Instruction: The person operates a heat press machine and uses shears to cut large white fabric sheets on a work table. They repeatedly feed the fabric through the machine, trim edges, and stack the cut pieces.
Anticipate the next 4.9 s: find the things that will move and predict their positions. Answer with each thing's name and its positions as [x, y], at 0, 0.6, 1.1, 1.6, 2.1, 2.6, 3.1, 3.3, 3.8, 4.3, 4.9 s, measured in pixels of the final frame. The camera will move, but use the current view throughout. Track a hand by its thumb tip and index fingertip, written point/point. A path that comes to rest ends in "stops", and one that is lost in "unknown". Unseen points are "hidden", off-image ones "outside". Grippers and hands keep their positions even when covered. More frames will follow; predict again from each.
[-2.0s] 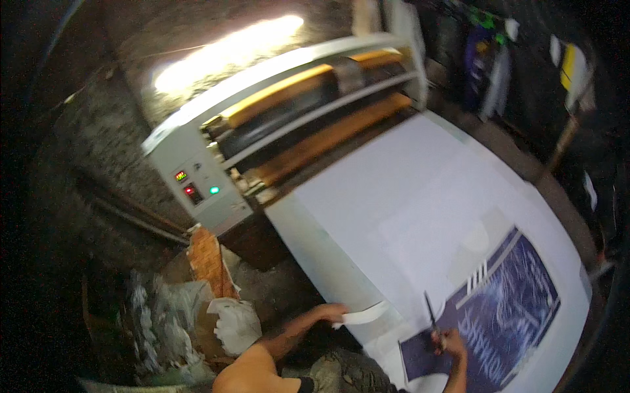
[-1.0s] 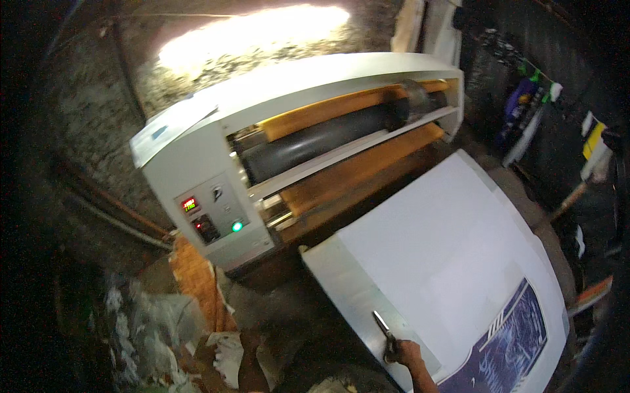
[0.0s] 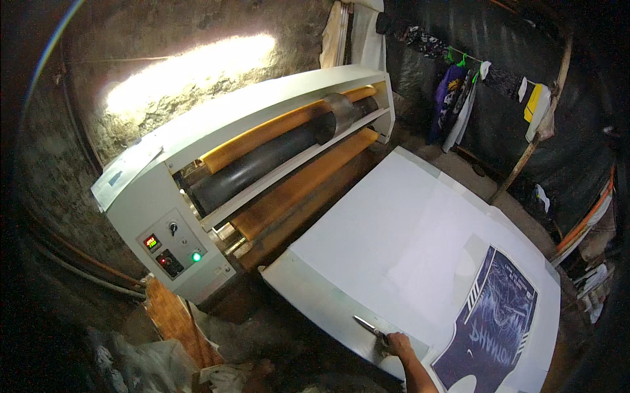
left hand: [277, 355]/[273, 352] [204, 297]/[197, 291] [173, 259]/[168, 263] [168, 261]/[165, 261] [167, 261]/[163, 262] [169, 262]/[164, 263] [201, 278]/[195, 275] [283, 284]/[279, 276] [331, 288]/[328, 275] [328, 288]/[325, 276] unknown

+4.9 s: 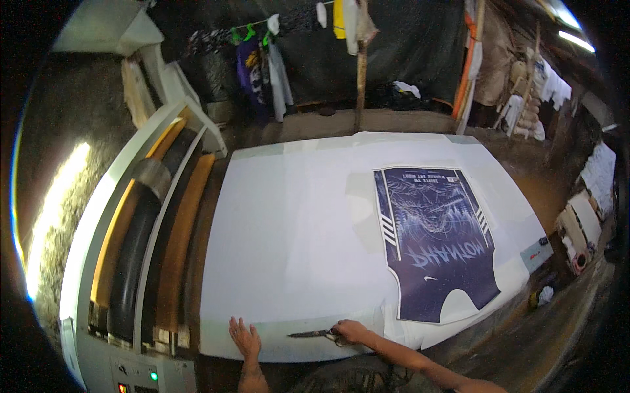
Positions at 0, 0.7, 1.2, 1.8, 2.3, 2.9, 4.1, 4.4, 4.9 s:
right hand: [338, 338]/[336, 332] [339, 324]/[336, 308] stops

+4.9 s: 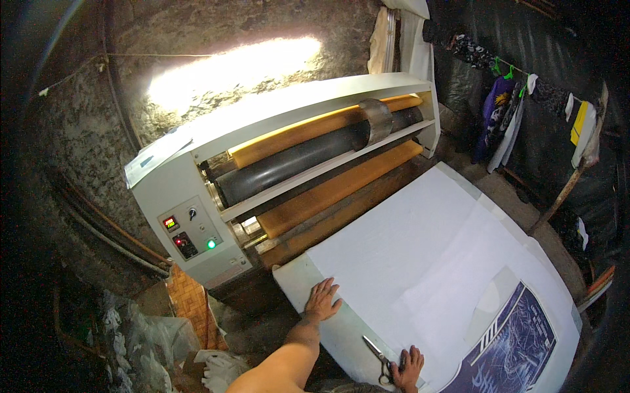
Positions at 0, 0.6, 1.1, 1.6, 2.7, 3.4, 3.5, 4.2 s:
jersey transfer sheet, navy print with white back: [509, 349] [509, 349] [509, 349] [509, 349] [509, 349] [509, 349] [509, 349] outside

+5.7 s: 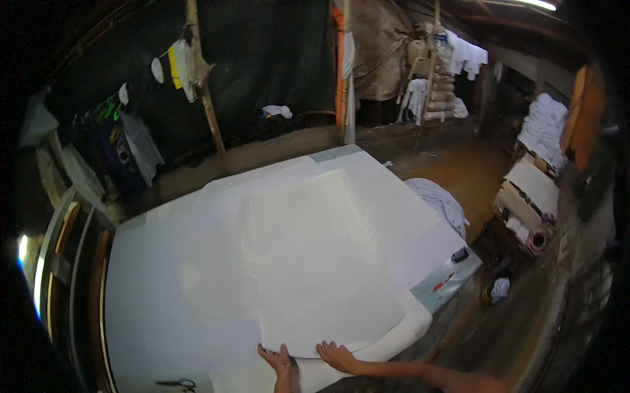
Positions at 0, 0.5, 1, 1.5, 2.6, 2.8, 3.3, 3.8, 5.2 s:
jersey transfer sheet, navy print with white back: [317, 265] [329, 271] [324, 278] [323, 275] [318, 276] [322, 271] [308, 270] [275, 288] [289, 275]
red-handled cutter: [443, 283] [443, 283] [443, 283] [443, 283] [443, 283] [443, 283] [443, 283] [443, 283] [422, 290]
left hand: [285, 346]/[265, 343] [329, 362]/[318, 354] [323, 364]/[323, 361] [319, 364]/[319, 361] [293, 362]/[294, 356] [326, 354]/[325, 349] [231, 341]/[227, 332] [242, 364]/[247, 352] [283, 365]/[285, 363]
right hand: [330, 355]/[321, 345] [337, 358]/[331, 353] [360, 351]/[357, 347] [370, 348]/[367, 346] [378, 337]/[373, 334] [349, 349]/[344, 345] [344, 352]/[341, 349] [244, 347]/[239, 342] [425, 291]/[423, 289]

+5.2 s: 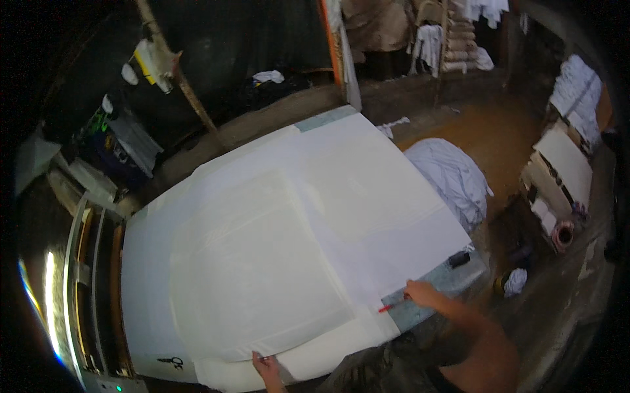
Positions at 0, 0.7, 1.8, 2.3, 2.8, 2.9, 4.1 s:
jersey transfer sheet, navy print with white back: [258, 267] [244, 262] [252, 255] [253, 263] [309, 257] [326, 240] [347, 218]
red-handled cutter: [392, 306] [405, 303] [405, 303] [405, 303] [405, 303] [405, 303] [443, 212]
left hand: [254, 352]/[258, 349] [254, 342]/[256, 333] [259, 338]/[262, 331] [269, 336]/[273, 331] [313, 331]/[308, 328] [306, 318]/[307, 317] [311, 291]/[317, 294]
right hand: [408, 296]/[407, 293] [376, 223]/[391, 200] [315, 305]/[313, 314] [310, 278]/[303, 271] [399, 250]/[402, 243] [415, 234]/[418, 227] [420, 228]/[423, 228]

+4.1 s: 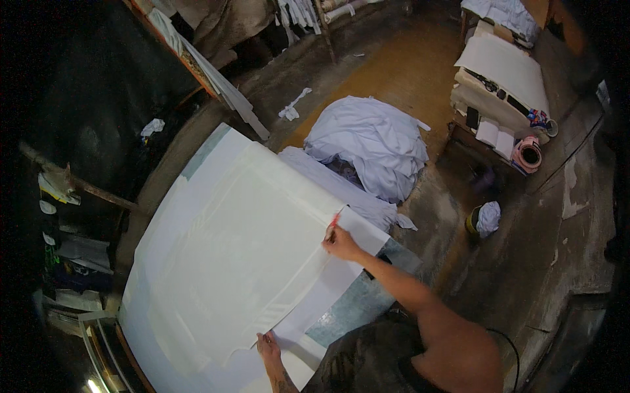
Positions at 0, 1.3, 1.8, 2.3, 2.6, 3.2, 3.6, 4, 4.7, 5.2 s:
jersey transfer sheet, navy print with white back: [258, 251] [257, 249] [242, 256] [247, 271] [247, 272] [246, 267] [264, 237] [272, 213] [260, 223] [262, 224]
red-handled cutter: [334, 224] [344, 320] stops
left hand: [257, 333]/[263, 333] [247, 343]/[240, 346] [257, 325]/[248, 331] [257, 350]/[251, 351] [260, 349]/[254, 351] [260, 335]/[254, 336] [279, 304]/[273, 303] [312, 268]/[307, 264] [239, 269]/[232, 275] [236, 273]/[230, 274]
right hand: [322, 243]/[326, 241] [326, 283]/[327, 271] [334, 199]/[339, 188] [315, 205]/[321, 183] [315, 214]/[321, 187] [321, 200]/[332, 183] [349, 148]/[351, 143] [343, 138]/[336, 124] [307, 217]/[306, 190] [307, 220]/[304, 193]

